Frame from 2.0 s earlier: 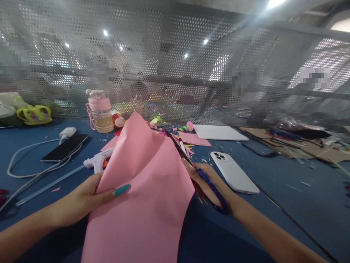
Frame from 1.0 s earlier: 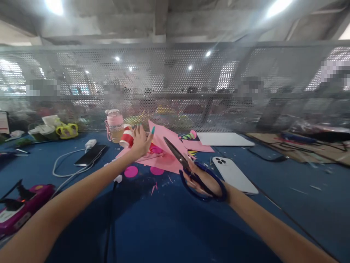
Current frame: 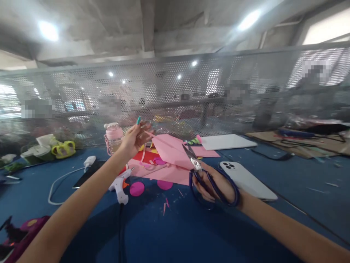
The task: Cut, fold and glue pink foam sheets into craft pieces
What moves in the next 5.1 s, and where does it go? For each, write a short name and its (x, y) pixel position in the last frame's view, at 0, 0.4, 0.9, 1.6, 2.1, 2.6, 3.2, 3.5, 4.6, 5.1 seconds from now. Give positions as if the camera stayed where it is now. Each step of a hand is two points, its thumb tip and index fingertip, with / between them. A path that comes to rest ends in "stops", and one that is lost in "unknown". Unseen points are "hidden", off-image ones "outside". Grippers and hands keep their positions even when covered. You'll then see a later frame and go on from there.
blue-handled scissors: (200, 172) (201, 168) (211, 165) (209, 167) (211, 166) (198, 176) stops
narrow pink foam strip on thin wire: (151, 135) (157, 142) hidden hidden (170, 166) (172, 152) (179, 161) (163, 147) (177, 168) (179, 168)
left hand: (140, 125)/(145, 122) (146, 133)/(154, 130) (139, 128)/(141, 124) (162, 178)/(167, 178) (165, 173)/(169, 172) (173, 157)/(174, 157) (171, 166)/(176, 166) (166, 151)/(166, 150) (183, 176)/(180, 172) (187, 178)/(182, 175)
right hand: (198, 162)/(196, 183) (196, 160)/(204, 179) (200, 163)/(211, 176) (198, 167)/(210, 184) (208, 156)/(206, 173) (191, 173)/(194, 186) (192, 173)/(197, 187) (195, 176)/(202, 182) (182, 195)/(186, 202) (183, 195)/(188, 201)

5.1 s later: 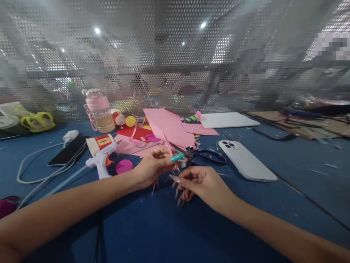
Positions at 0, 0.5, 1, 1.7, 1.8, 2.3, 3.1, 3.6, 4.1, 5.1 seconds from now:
narrow pink foam strip on thin wire: (170, 148) (170, 150) (171, 150) (174, 152) (173, 152) (169, 146) (172, 148) (153, 102) (124, 110) (158, 139)
white hot glue gun: (101, 159) (101, 159) (101, 159) (101, 159) (101, 159) (101, 159) (101, 159) (101, 159) (131, 157) (202, 150)
left hand: (179, 160)/(174, 155) (178, 159)/(174, 152) (178, 154)/(175, 149) (181, 157)/(177, 150) (182, 157)/(178, 150) (176, 152)/(169, 150) (186, 164)/(184, 154) (159, 135)/(160, 129) (116, 134)/(121, 127) (163, 165)/(160, 160)
right hand: (173, 180)/(178, 185) (177, 180)/(181, 189) (178, 183)/(182, 189) (182, 182)/(184, 191) (185, 183)/(188, 195) (176, 179)/(182, 182) (176, 176)/(182, 179) (176, 171)/(175, 167) unknown

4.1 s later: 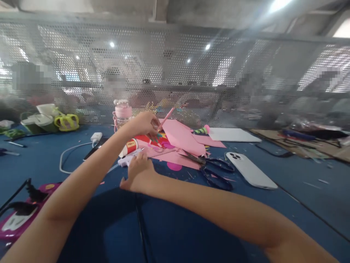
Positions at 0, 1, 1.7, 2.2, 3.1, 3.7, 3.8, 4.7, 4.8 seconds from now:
narrow pink foam strip on thin wire: (166, 118) (187, 142) (194, 147) (195, 147) (195, 147) (193, 146) (193, 146) (190, 142) (189, 142)
white hot glue gun: (173, 155) (226, 153) (227, 152) (229, 151) (229, 150) (227, 151) (226, 151) (221, 155) (221, 155)
left hand: (157, 135)/(162, 130) (194, 162)/(187, 159) (197, 167)/(190, 160) (197, 167)/(191, 160) (198, 167)/(191, 160) (198, 165)/(190, 159) (197, 165)/(190, 159) (194, 163)/(190, 159) (194, 163)/(190, 159)

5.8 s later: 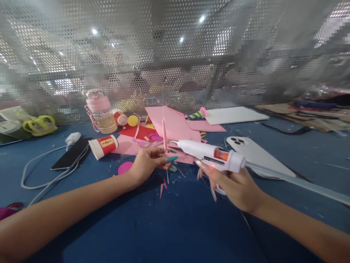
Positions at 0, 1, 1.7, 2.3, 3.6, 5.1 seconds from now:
narrow pink foam strip on thin wire: (165, 136) (145, 102) (160, 161) (158, 166) (180, 188) (180, 184)
white hot glue gun: (212, 156) (118, 148) (124, 148) stops
left hand: (173, 159)/(171, 155) (131, 136)/(136, 133) (135, 173)/(144, 173) (127, 179)/(140, 172) outside/(177, 185) (186, 250)/(176, 177)
right hand: (200, 166)/(200, 174) (107, 157)/(119, 147) (172, 151)/(171, 156) (178, 155)/(183, 162) (185, 226)/(184, 175) (195, 233)/(184, 176)

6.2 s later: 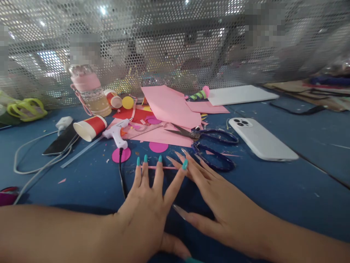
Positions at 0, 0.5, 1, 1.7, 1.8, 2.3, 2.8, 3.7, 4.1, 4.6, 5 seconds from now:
narrow pink foam strip on thin wire: (164, 168) (162, 169) (156, 170) (161, 166) (161, 165) (161, 165) (161, 169) (161, 167) (160, 163) (162, 166) (168, 175)
left hand: outside/(178, 172) (189, 259)/(179, 178) (173, 225)/(183, 182) (193, 262)/(179, 172) (194, 260)/(179, 170) (195, 262)/(180, 168) (184, 239)/(182, 176) (187, 258)/(173, 168) (190, 260)/(174, 165) outside/(171, 168) (171, 228)/(156, 163)
right hand: (184, 216)/(179, 159) (184, 216)/(176, 164) (184, 220)/(174, 168) (178, 207)/(175, 157) (178, 205)/(175, 156) (173, 212)/(170, 158) (168, 223)/(168, 166) (161, 231)/(167, 163) (159, 223)/(164, 165) (170, 180)/(165, 151) (170, 180)/(180, 167)

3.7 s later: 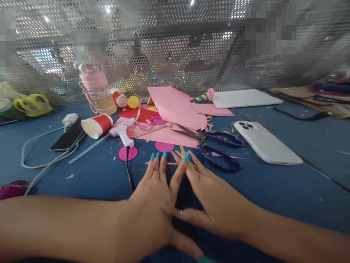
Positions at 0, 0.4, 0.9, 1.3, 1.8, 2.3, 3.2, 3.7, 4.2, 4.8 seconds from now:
narrow pink foam strip on thin wire: (170, 164) (169, 160) (170, 163) (176, 171) (160, 169) (168, 168) (186, 141) (188, 156) (190, 152) (188, 152)
left hand: (196, 249)/(180, 165) (199, 251)/(181, 162) (200, 260)/(179, 165) (181, 220)/(164, 160) (160, 136)/(154, 130) unknown
right hand: (174, 222)/(175, 160) (171, 215)/(172, 162) (180, 176)/(174, 149) (179, 176)/(188, 165) (177, 173)/(182, 176) (186, 160)/(194, 175) (203, 150)/(201, 158) (197, 159)/(191, 164) (200, 156)/(197, 165) (200, 158)/(197, 165)

